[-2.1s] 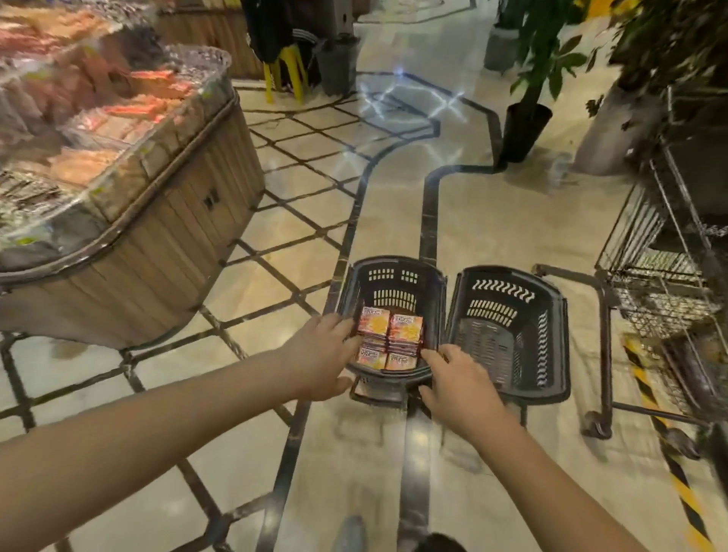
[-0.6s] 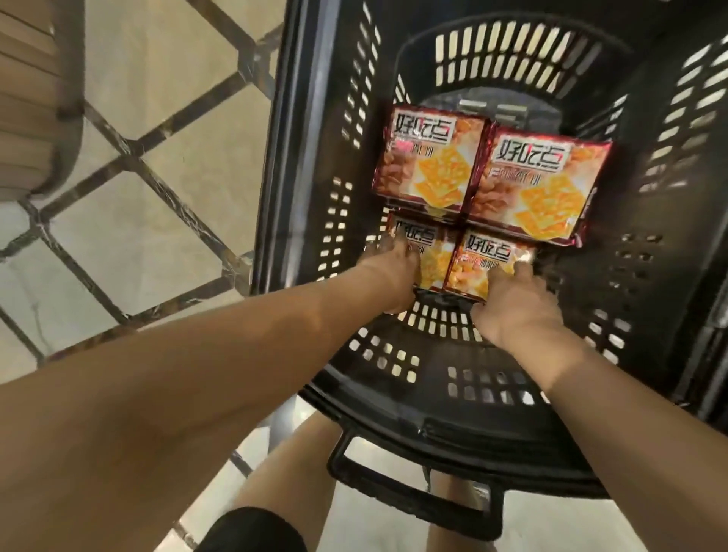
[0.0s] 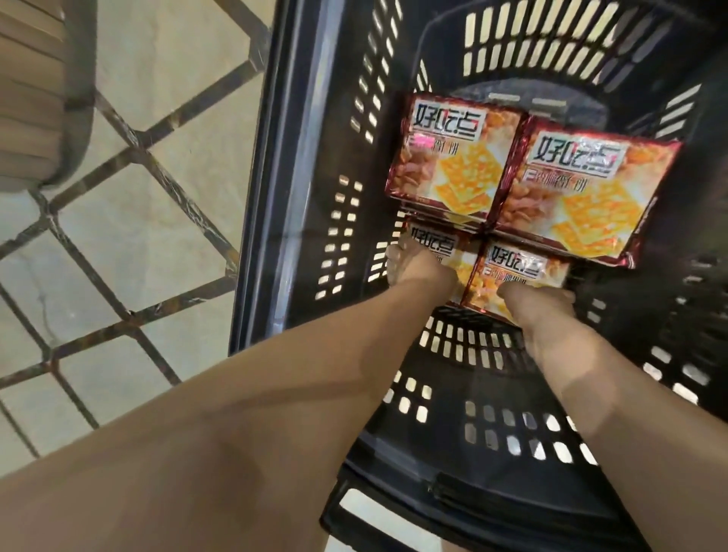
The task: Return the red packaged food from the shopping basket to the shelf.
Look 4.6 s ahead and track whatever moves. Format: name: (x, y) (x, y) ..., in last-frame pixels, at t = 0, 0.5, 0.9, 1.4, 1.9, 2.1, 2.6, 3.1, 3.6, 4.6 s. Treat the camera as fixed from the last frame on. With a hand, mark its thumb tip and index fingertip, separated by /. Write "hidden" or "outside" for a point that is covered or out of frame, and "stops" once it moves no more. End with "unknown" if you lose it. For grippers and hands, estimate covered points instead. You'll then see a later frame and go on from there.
bright red cashew cracker packet: (438, 259) (439, 272) (435, 298) hidden hidden hidden hidden hidden hidden hidden
bright red cashew cracker packet: (515, 282) (503, 292) (503, 321) hidden hidden hidden hidden hidden hidden hidden
left hand: (445, 283)/(400, 239) (440, 282)/(409, 256) (441, 304)/(417, 279) unknown
right hand: (500, 290)/(549, 300) (504, 316)/(527, 321) (505, 329)/(523, 326) unknown

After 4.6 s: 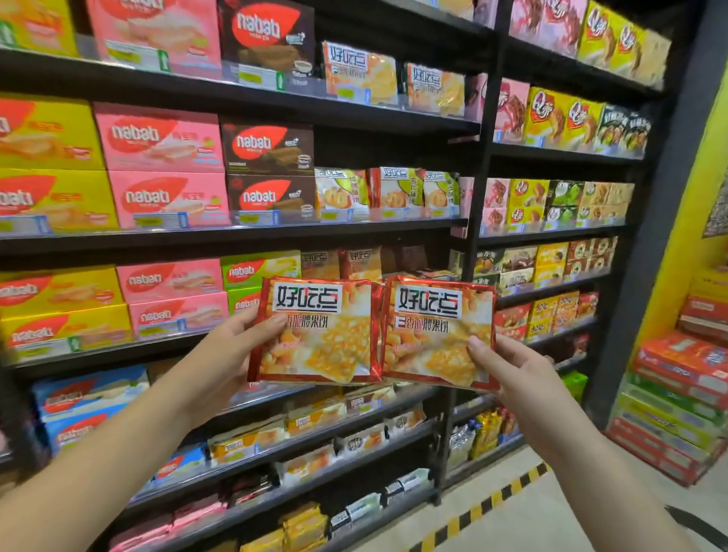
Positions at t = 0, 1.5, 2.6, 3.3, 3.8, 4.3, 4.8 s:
bright red cashew cracker packet: (317, 331) (322, 260) (312, 262) (332, 262) (376, 256) (375, 259) (375, 262)
bright red cashew cracker packet: (439, 332) (375, 240) (342, 257) (354, 249) stops
left hand: (289, 317)/(298, 309) (302, 261)/(299, 260) (293, 263)/(286, 264) (314, 262)/(307, 262) (362, 259)/(358, 256) (362, 274)/(353, 260) (365, 280)/(352, 262)
right hand: (469, 339)/(461, 336) (375, 255)/(371, 257) (337, 272)/(344, 267) (358, 264)/(355, 261) (388, 260)/(388, 252) (383, 264)/(387, 255) (382, 268)/(382, 260)

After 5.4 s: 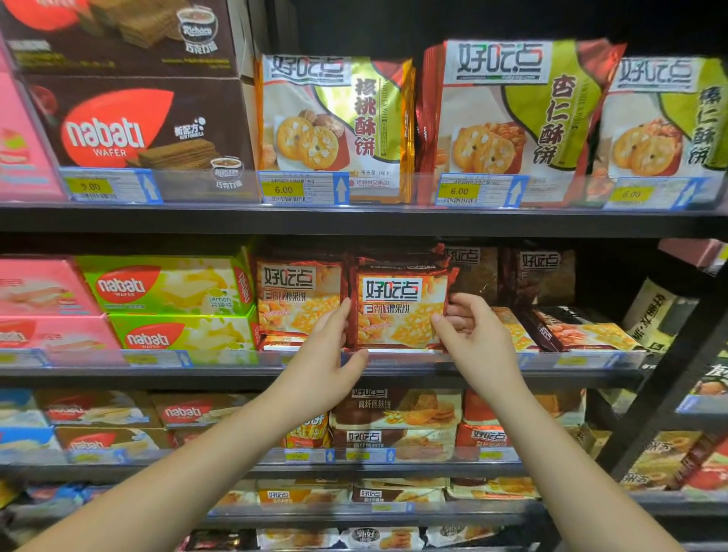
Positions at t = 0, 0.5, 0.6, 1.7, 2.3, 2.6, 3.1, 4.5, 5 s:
left hand: (371, 346)/(350, 290) (328, 365)/(321, 308) (300, 370)/(292, 310) unknown
right hand: (434, 315)/(452, 292) (382, 343)/(384, 296) (343, 355)/(340, 303) unknown

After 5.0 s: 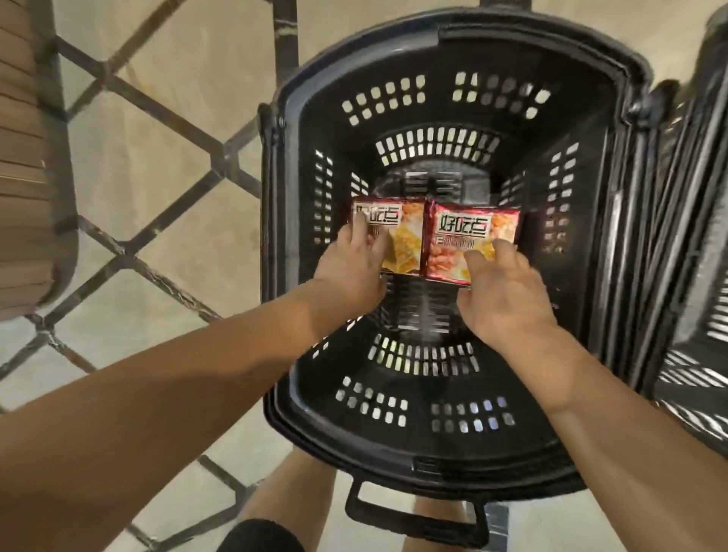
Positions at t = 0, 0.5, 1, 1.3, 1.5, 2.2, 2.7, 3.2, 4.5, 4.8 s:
dark red almond cracker packet: (389, 236) (394, 237) (398, 247) (404, 250) (395, 232) hidden hidden hidden hidden hidden
dark red almond cracker packet: (471, 244) (475, 243) (464, 258) (471, 259) (498, 252) hidden hidden hidden hidden hidden
left hand: (383, 281)/(383, 224) (382, 245)/(354, 225) (391, 251)/(371, 242) (395, 249)/(371, 232) (387, 227)/(369, 211) unknown
right hand: (467, 285)/(468, 251) (469, 262)/(519, 235) (466, 258)/(489, 260) (473, 253)/(496, 244) (509, 247)/(523, 241) unknown

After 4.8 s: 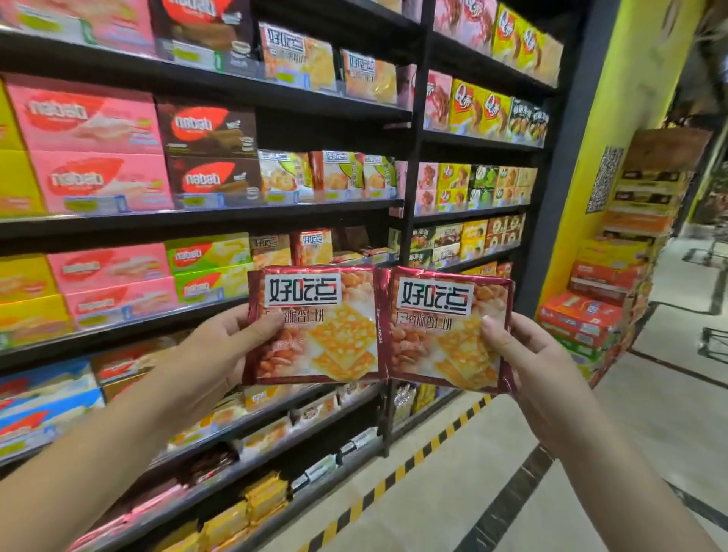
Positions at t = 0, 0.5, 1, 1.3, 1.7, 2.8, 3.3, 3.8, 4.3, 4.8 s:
dark red almond cracker packet: (315, 324) (385, 263) (360, 237) (352, 235) (357, 237) (348, 241) (348, 241) (353, 241) (375, 230) (371, 230)
dark red almond cracker packet: (447, 329) (466, 244) (416, 222) (399, 216) (398, 216) (362, 224) (357, 226) stops
left hand: (287, 313)/(297, 309) (373, 256)/(367, 257) (351, 232)/(347, 234) (343, 233)/(340, 233) (351, 236)/(344, 236) (340, 242)/(334, 243) (338, 243)/(334, 241) (343, 242)/(338, 242) (368, 228)/(358, 229) (364, 237)/(359, 231)
right hand: (484, 319)/(475, 310) (467, 253)/(461, 251) (415, 234)/(409, 234) (395, 229)/(391, 230) (385, 228)/(382, 227) (350, 231)/(353, 237) (346, 236)/(350, 242) (348, 241)/(353, 247) (387, 224)/(385, 222) (384, 229)/(382, 226)

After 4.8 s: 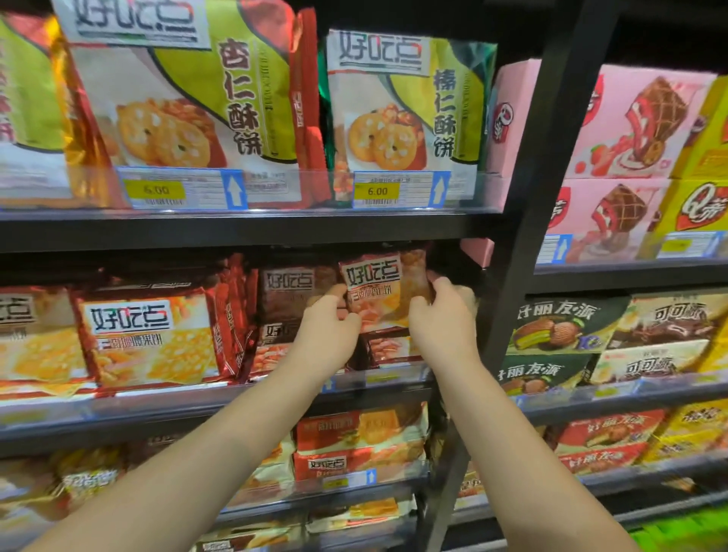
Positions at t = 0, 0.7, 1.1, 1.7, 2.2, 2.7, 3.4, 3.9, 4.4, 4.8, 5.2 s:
left hand: (355, 309)/(355, 284) (358, 306)/(339, 283) (365, 307)/(352, 293) (369, 318)/(352, 287) (331, 352)/(330, 296) (144, 465)/(139, 370) unknown
right hand: (426, 294)/(431, 278) (407, 299)/(408, 289) (404, 312)/(428, 288) (410, 322)/(418, 318) (351, 341)/(353, 309) (188, 447)/(186, 375) unknown

